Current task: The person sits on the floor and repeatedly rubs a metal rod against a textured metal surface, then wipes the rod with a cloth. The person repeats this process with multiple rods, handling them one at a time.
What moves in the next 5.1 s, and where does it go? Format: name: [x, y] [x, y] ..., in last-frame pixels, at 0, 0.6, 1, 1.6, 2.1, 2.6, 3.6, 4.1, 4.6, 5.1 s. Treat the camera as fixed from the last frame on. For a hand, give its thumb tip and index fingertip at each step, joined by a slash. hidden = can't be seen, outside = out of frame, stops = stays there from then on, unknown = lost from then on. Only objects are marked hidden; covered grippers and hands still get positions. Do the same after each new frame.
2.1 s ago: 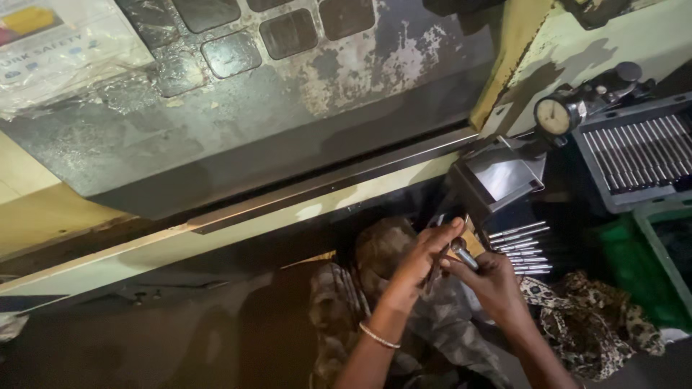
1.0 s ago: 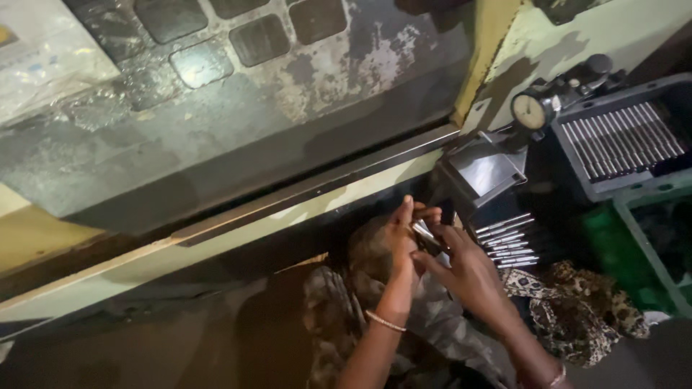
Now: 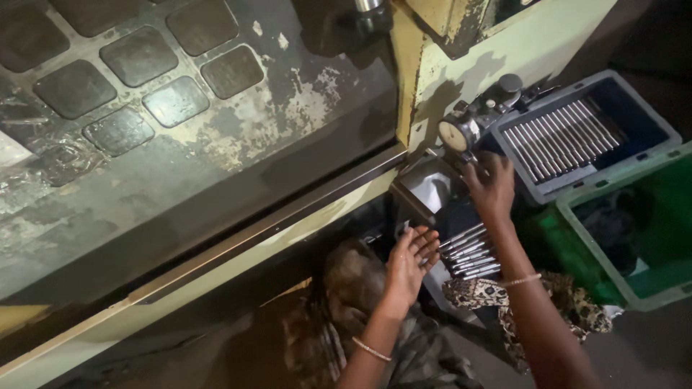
machined steel rod: [483, 170] [541, 148] hidden hidden hidden hidden hidden hidden hidden hidden
plain steel rod: hidden hidden hidden hidden hidden [493, 245] [537, 283] [442, 225] [313, 112] [247, 62]
left hand: [408, 231]/[423, 232] [418, 239]/[429, 238] [423, 251]/[428, 247] [467, 269]/[454, 271] [449, 257]/[437, 243] [462, 277]/[443, 253] [475, 296]/[462, 295] [415, 218]/[420, 192] [220, 74]/[178, 32] [194, 77]/[131, 36]
right hand: [471, 165]/[483, 159] [519, 145]/[535, 135] [529, 147]/[537, 137] [505, 261]/[510, 270] [490, 249]/[487, 255] [491, 240]/[484, 245] [505, 273]/[503, 268] [423, 223]/[424, 204] [296, 110]/[288, 85] [230, 62]/[219, 23]

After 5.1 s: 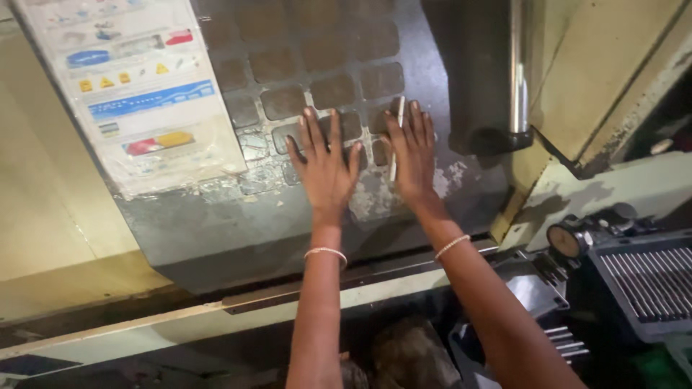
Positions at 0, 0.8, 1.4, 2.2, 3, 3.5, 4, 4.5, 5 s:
right hand: [384, 137]/[389, 111] [377, 144]/[380, 121] stops

